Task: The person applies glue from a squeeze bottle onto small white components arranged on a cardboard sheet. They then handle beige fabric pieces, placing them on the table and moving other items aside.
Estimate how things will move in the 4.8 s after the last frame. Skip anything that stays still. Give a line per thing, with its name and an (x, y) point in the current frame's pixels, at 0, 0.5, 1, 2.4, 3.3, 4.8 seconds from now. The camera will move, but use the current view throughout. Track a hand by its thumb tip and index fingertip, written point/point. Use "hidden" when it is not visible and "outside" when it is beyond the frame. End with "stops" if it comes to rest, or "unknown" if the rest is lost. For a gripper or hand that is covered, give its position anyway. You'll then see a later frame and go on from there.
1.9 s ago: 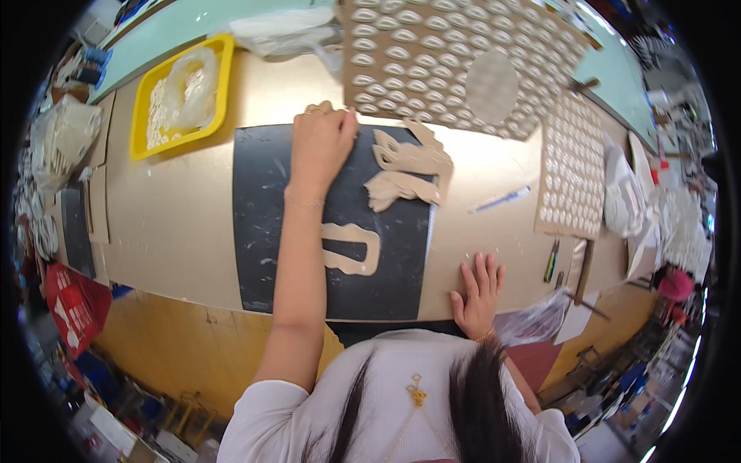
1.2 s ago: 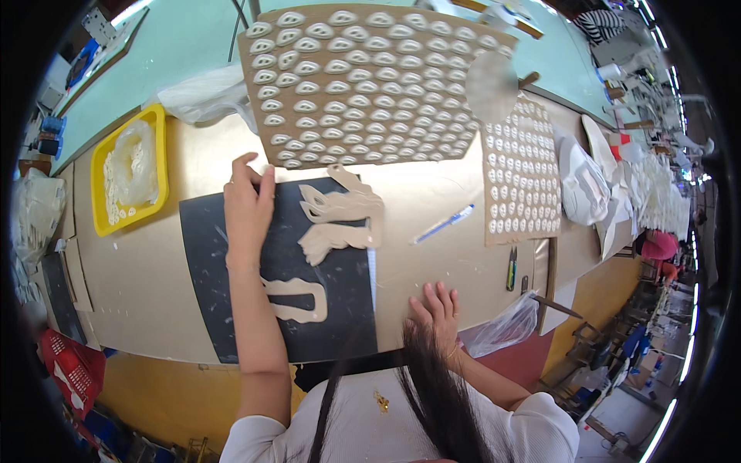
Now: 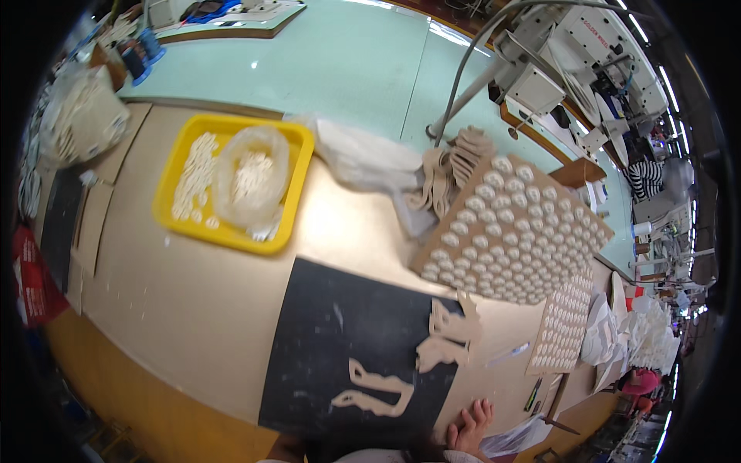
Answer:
white translucent plastic bag: (368, 162) (368, 162) (368, 162) (375, 165) (492, 359) outside
left hand: (301, 393)/(300, 393) (276, 387)/(276, 388) (244, 370)/(251, 369) (372, 149)/(392, 136) (361, 361)/(458, 242) outside/(154, 451)
right hand: (452, 424)/(464, 410) (449, 424)/(459, 413) (453, 412)/(466, 399) (454, 408)/(464, 399) (467, 449)/(583, 411) outside

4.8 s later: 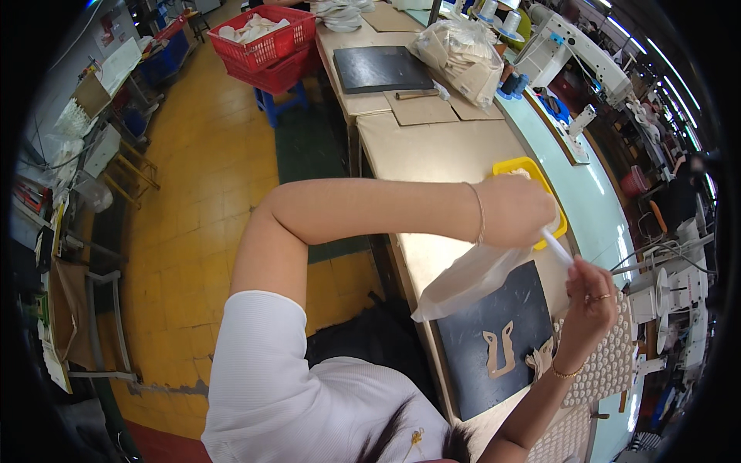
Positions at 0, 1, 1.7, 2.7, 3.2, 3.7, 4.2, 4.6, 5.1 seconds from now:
white translucent plastic bag: (477, 275) (571, 222) (518, 207) (553, 380) (593, 395) outside outside outside hidden
left hand: (532, 233)/(526, 223) (550, 214)/(559, 207) (516, 204)/(521, 194) (616, 326)/(612, 313) (603, 406)/(603, 402) outside/(563, 459) (552, 376)/(564, 362) (557, 363)/(568, 348) (573, 285)/(572, 283)
right hand: (573, 268)/(580, 259) (584, 235)/(592, 226) (533, 236)/(544, 237) (614, 380)/(612, 389) (595, 426)/(603, 433) unknown

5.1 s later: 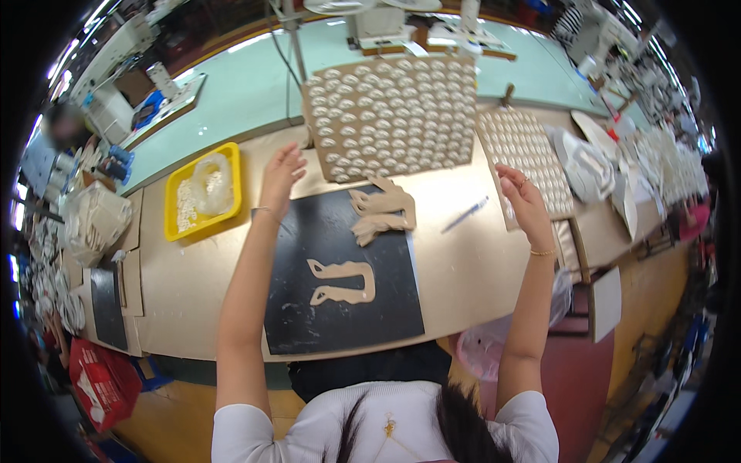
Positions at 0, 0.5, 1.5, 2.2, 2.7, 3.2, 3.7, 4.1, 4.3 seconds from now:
large cardboard sheet with white components: (391, 118) (394, 120) (419, 126) (419, 130) (424, 132) (428, 140) (442, 167) (401, 145) (348, 140)
bundle of beige fabric pieces: hidden (302, 114) (309, 109) (230, 101) (220, 105) stops
bundle of beige fabric pieces: hidden hidden hidden hidden (329, 98) (364, 89) (376, 107) (260, 81) (247, 89)
left hand: (290, 151)/(294, 146) (298, 137)/(315, 133) (334, 121)/(323, 88) (244, 109)/(231, 93) (343, 114)/(337, 85) (378, 111)/(371, 91) (383, 112)/(361, 87) (266, 95)/(249, 74) (250, 98)/(233, 81)
right hand: (504, 182)/(499, 169) (494, 120)/(477, 121) (513, 124)/(497, 122) (510, 121)/(490, 124) (507, 123)/(491, 120) (512, 133)/(496, 122) (519, 149)/(507, 133) (478, 120)/(466, 111) (426, 104)/(415, 102)

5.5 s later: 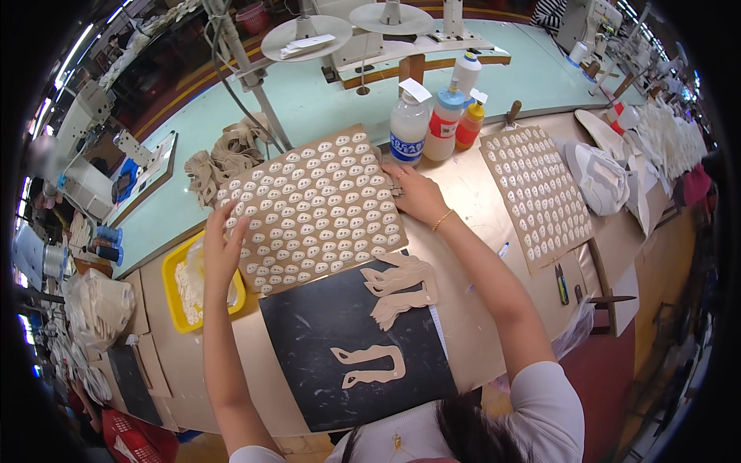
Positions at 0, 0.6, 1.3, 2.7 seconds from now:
bundle of beige fabric pieces: (390, 179) (446, 175) (247, 135) (265, 151)
left hand: (245, 219)/(235, 201) (240, 250)/(227, 236) (207, 199)/(205, 197) (211, 254)/(199, 238)
right hand: (393, 199)/(385, 166) (479, 193)/(468, 160) (259, 137)/(265, 127) (390, 203)/(388, 184)

